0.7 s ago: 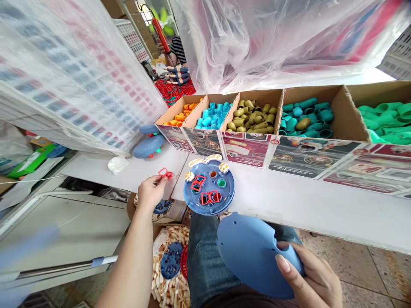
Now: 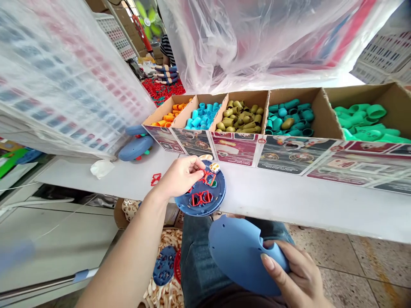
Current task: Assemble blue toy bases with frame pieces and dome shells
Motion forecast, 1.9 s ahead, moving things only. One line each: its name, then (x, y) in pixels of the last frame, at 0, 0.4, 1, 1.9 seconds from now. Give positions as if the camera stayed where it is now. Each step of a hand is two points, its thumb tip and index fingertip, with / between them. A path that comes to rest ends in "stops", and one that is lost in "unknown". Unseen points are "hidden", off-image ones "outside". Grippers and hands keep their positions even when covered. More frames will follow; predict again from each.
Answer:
red glasses-shaped frame piece: (209, 179) (210, 180) (212, 183) (214, 188)
left hand: (207, 174)/(207, 174) (206, 171)/(210, 171) (215, 182)/(218, 170) (212, 201)/(210, 180)

